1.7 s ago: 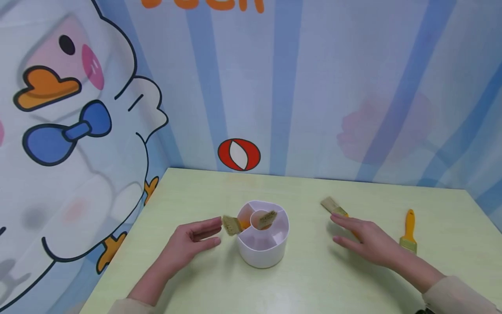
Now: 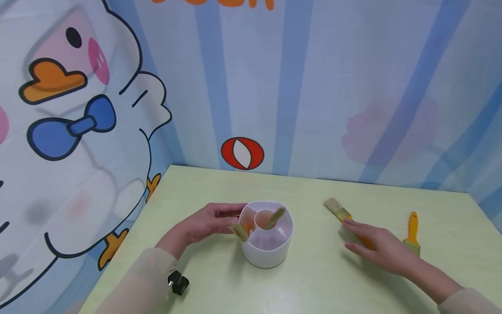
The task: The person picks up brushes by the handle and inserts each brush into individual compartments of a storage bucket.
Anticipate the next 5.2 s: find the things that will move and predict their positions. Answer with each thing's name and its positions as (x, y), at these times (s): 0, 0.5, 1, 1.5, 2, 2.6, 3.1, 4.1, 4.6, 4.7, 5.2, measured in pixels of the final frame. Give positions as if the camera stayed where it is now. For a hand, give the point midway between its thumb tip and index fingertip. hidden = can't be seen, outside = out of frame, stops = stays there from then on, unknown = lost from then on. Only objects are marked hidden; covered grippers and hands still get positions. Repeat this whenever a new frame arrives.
paintbrush with orange handle: (347, 218) (347, 218) (347, 218) (347, 218) (346, 220) (347, 223) (344, 225) (338, 220) (316, 190) (312, 186) (297, 179)
left hand: (245, 209) (243, 215) (244, 218) stops
right hand: (336, 227) (339, 228) (355, 232) (354, 224) (337, 222) (344, 223) (341, 222) (334, 217) (310, 190) (305, 187) (291, 180)

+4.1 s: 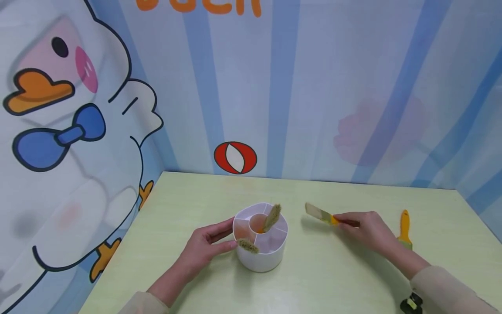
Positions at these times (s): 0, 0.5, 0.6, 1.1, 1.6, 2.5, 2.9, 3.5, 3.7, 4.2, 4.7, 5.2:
paintbrush with orange handle: (332, 220) (309, 190) (304, 187) (290, 180) (284, 195) (274, 200) (268, 201) (274, 207) stops
right hand: (328, 217) (303, 191) (298, 188) (284, 182) (281, 196) (274, 203) (275, 203) (291, 201) (305, 200) (358, 207) (389, 228) (386, 236)

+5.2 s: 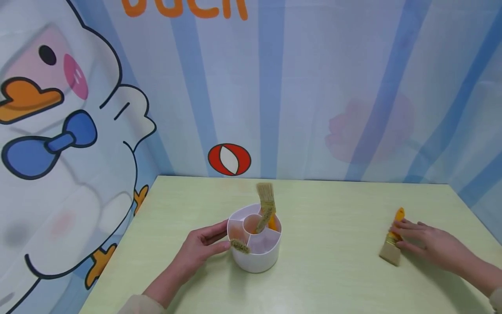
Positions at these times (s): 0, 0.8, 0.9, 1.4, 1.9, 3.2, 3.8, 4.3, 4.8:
paintbrush with orange handle: (394, 235) (366, 230) (361, 228) (345, 229) (345, 231) (335, 236) (341, 235) (340, 236) (329, 240)
right hand: (381, 232) (354, 226) (350, 224) (336, 224) (337, 233) (323, 238) (337, 227) (333, 230) (322, 233)

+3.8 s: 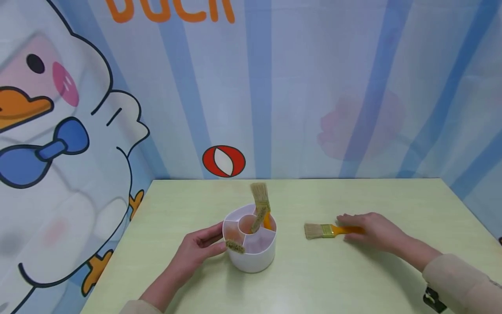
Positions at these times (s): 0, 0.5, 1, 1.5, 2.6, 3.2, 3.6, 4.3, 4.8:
paintbrush with orange handle: (334, 230) (334, 232) (323, 236) (304, 227) (264, 220) (255, 202) (257, 206) (260, 221) (260, 221)
right hand: (332, 224) (328, 226) (318, 229) (300, 222) (265, 217) (257, 200) (258, 204) (262, 220) (261, 214)

